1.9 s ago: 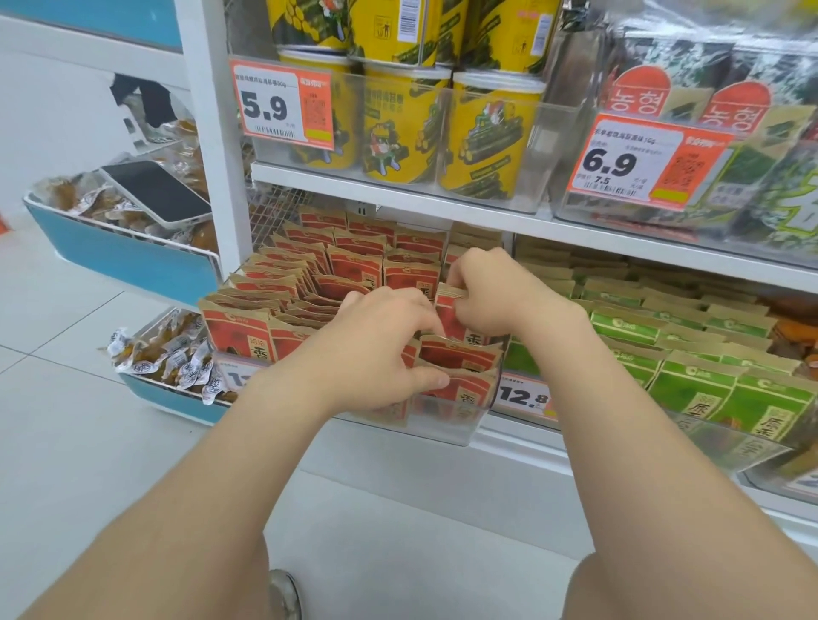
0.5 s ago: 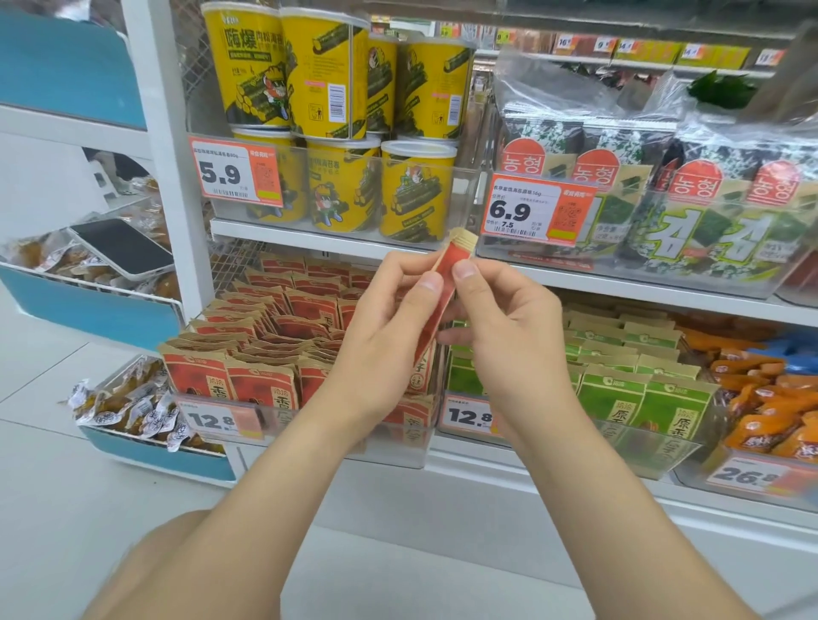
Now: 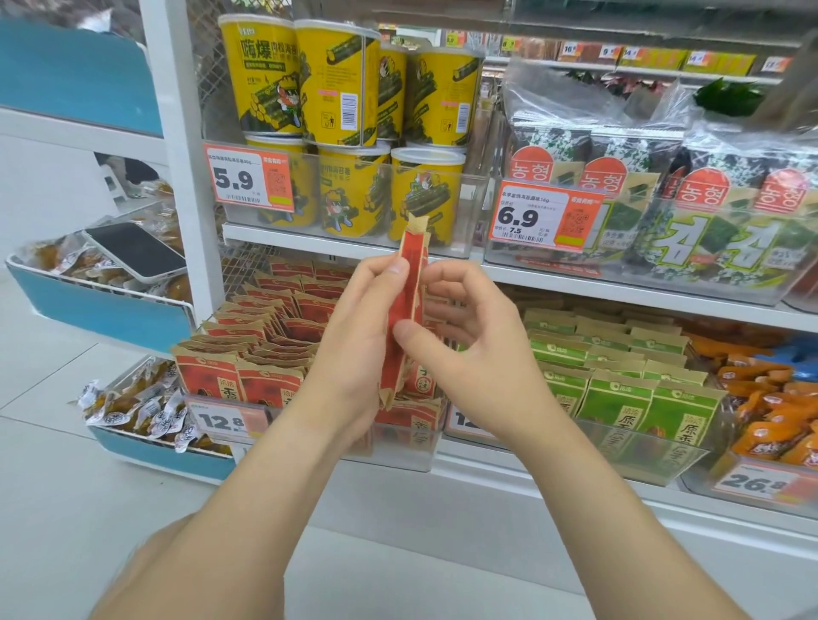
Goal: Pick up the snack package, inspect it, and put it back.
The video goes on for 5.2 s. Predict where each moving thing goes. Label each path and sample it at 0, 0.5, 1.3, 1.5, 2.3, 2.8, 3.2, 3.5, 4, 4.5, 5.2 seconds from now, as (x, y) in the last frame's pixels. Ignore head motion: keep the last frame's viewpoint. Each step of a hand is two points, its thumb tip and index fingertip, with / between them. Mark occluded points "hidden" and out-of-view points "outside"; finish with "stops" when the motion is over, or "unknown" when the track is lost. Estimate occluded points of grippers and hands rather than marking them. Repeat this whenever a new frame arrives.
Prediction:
red and tan sunflower seed packet: (406, 311) (404, 282) (413, 284) (412, 293) (420, 331) (416, 338) (420, 347) (417, 341) (418, 341) (422, 283) (425, 260)
left hand: (400, 269)/(424, 273) (400, 267)/(418, 250) (412, 363)/(429, 278) (406, 349)/(425, 280) (430, 298)/(419, 264) (413, 294)/(391, 252) (398, 287)/(397, 297) (422, 289)/(404, 289) (408, 284)/(414, 311) (413, 286)/(405, 291) (416, 322)/(420, 276)
right hand: (400, 327)/(413, 288) (404, 325)/(424, 294) (427, 316)/(425, 332) (418, 331)/(424, 342) (452, 293)/(439, 302) (447, 294)/(441, 319) (444, 290)/(428, 296) (430, 304)/(406, 300) (433, 303)/(424, 303) (431, 300)/(442, 319) (427, 321)/(441, 319)

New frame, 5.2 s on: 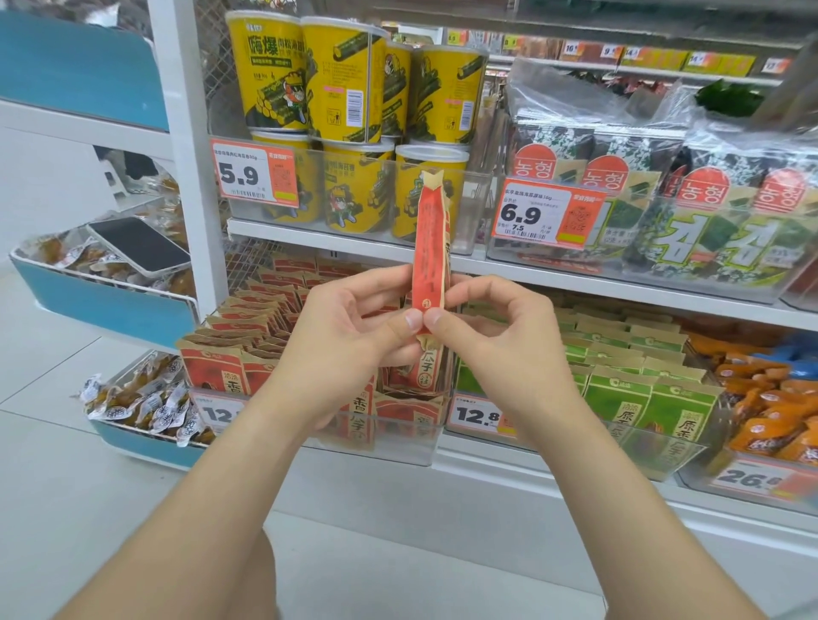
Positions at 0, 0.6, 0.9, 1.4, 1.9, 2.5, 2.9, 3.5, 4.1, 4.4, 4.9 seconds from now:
red and tan sunflower seed packet: (429, 256) (429, 262) (417, 290) (422, 306) (431, 327) (413, 364) (410, 357) hidden hidden hidden hidden
red and tan sunflower seed packet: hidden hidden hidden hidden hidden (417, 324) (417, 324) (419, 348) (409, 333) (427, 322) (465, 280)
left hand: (420, 316)/(424, 271) (414, 339)/(422, 269) (390, 280)/(404, 273) (385, 288)/(413, 295) (416, 384)/(407, 375) (405, 409)/(403, 385) (406, 367)/(389, 380) (416, 387)/(402, 368) (412, 389)/(416, 378) (452, 373)/(416, 387) (475, 324)/(451, 262)
right hand: (431, 315)/(444, 314) (426, 327)/(436, 323) (405, 340)/(441, 332) (442, 303)/(441, 302) (449, 325)/(458, 327) (427, 341)/(418, 352) (424, 329)/(444, 369) (420, 324)/(422, 304) (417, 326)/(410, 322) (440, 299)/(436, 288) (513, 245)/(486, 249)

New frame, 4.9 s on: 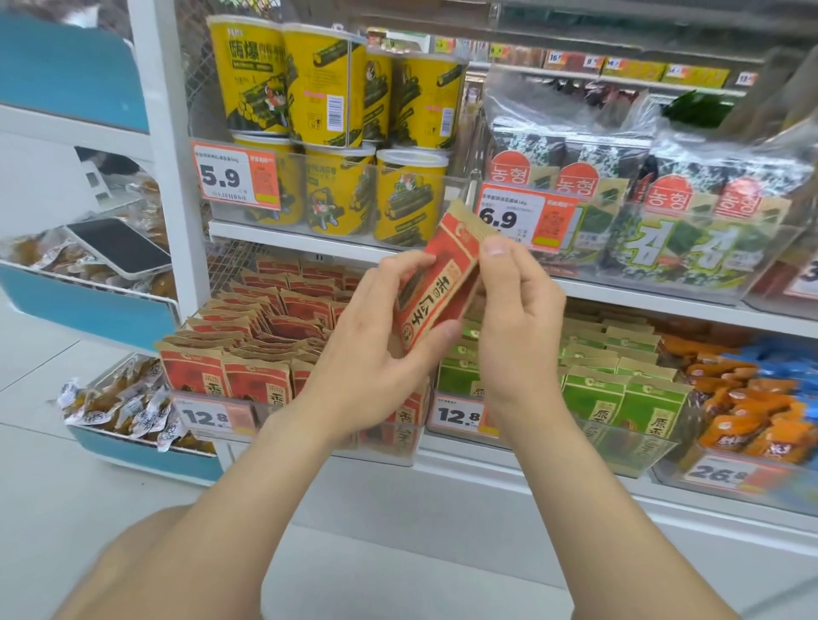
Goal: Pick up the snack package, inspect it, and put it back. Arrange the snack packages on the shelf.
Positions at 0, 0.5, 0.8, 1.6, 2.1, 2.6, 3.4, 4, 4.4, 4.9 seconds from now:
red and tan sunflower seed packet: (441, 281) (401, 326) (379, 340) (401, 290) (423, 284) (407, 288) (405, 311) (418, 333) (407, 339) (396, 384)
left hand: (451, 324)/(428, 263) (402, 278)/(397, 299) (380, 276)/(372, 315) (391, 278)/(405, 280) (404, 318)/(411, 296) (397, 353)/(401, 365) (390, 311)/(411, 288) (390, 305)/(407, 301) (393, 311)/(375, 255) (404, 325)/(394, 317)
right hand: (486, 247)/(461, 251) (417, 283)/(412, 293) (398, 298)/(381, 325) (396, 302)/(411, 313) (414, 309)/(421, 345) (420, 324)/(419, 347) (370, 375)/(428, 288) (432, 307)/(419, 299) (423, 315)/(423, 313) (425, 329)/(432, 359)

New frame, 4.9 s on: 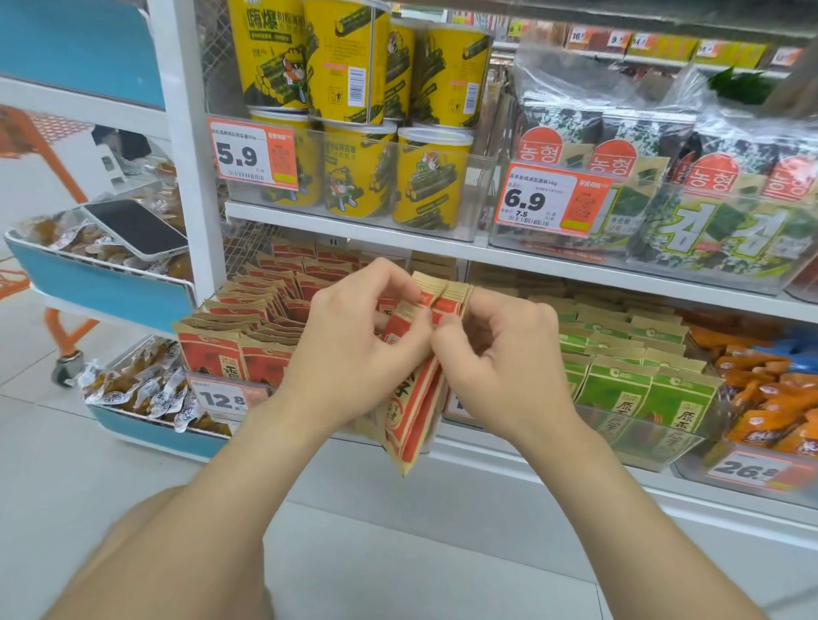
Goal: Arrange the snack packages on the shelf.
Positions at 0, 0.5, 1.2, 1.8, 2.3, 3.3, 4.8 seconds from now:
red and tan sunflower seed packet: (419, 371) (430, 363) (432, 363) (400, 317) (460, 242) (442, 255) (463, 314)
left hand: (427, 310)/(417, 302) (412, 300)/(414, 317) (434, 295)/(436, 309) (375, 253)/(394, 271) (445, 312)/(440, 325) (411, 337)/(415, 344) (414, 306)/(442, 296)
right hand: (450, 314)/(456, 346) (454, 292)/(448, 324) (447, 298)/(440, 316) (398, 357)/(421, 323) (462, 273)/(437, 311) (434, 323)/(447, 358) (485, 266)/(485, 286)

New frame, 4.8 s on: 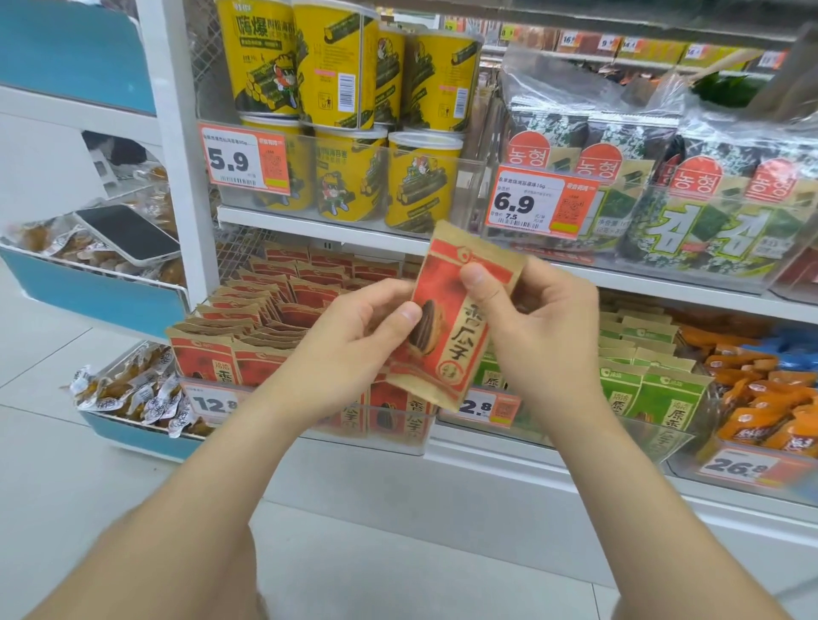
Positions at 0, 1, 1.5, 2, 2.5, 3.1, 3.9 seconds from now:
red and tan sunflower seed packet: (454, 316) (415, 348) (416, 343) hidden hidden hidden hidden
red and tan sunflower seed packet: hidden (415, 299) (415, 299) (407, 317) (406, 320) (447, 258) (428, 332)
left hand: (405, 308)/(433, 299) (401, 365)/(390, 368) (410, 370)/(401, 324) (408, 379)/(399, 339) (406, 375)/(402, 336) (406, 258)/(404, 249) (416, 268)/(428, 292)
right hand: (474, 269)/(475, 288) (416, 331)/(401, 336) (412, 304)/(432, 342) (414, 315)/(418, 283) (415, 312)/(422, 322) (470, 238)/(470, 235) (446, 274)/(439, 296)

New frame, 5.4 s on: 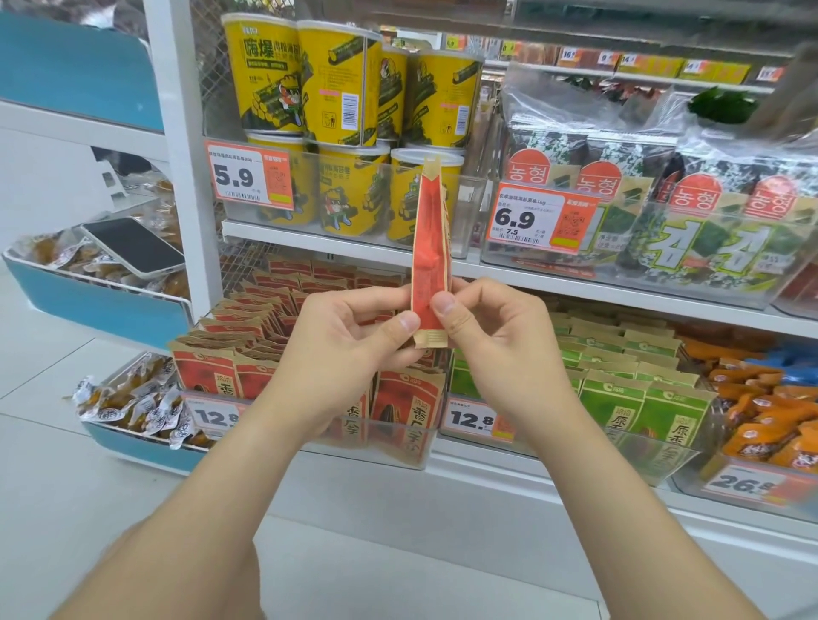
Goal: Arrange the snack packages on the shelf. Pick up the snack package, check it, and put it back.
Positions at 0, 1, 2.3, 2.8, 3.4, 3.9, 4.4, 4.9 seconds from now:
red and tan sunflower seed packet: (431, 256) (407, 288) (416, 365) (397, 337) (420, 359) (423, 357) (446, 293) (446, 271)
left hand: (409, 322)/(424, 298) (407, 312)/(419, 291) (384, 307)/(402, 288) (379, 286)/(362, 253) (406, 297)/(404, 309) (409, 289)/(422, 318) (428, 317)/(422, 316) (414, 320)/(431, 284)
right hand: (436, 300)/(441, 327) (421, 340)/(431, 325) (413, 327)/(426, 347) (408, 357)/(395, 354) (416, 308)/(421, 327) (417, 306)/(421, 322) (445, 281)/(448, 334) (422, 319)/(451, 326)

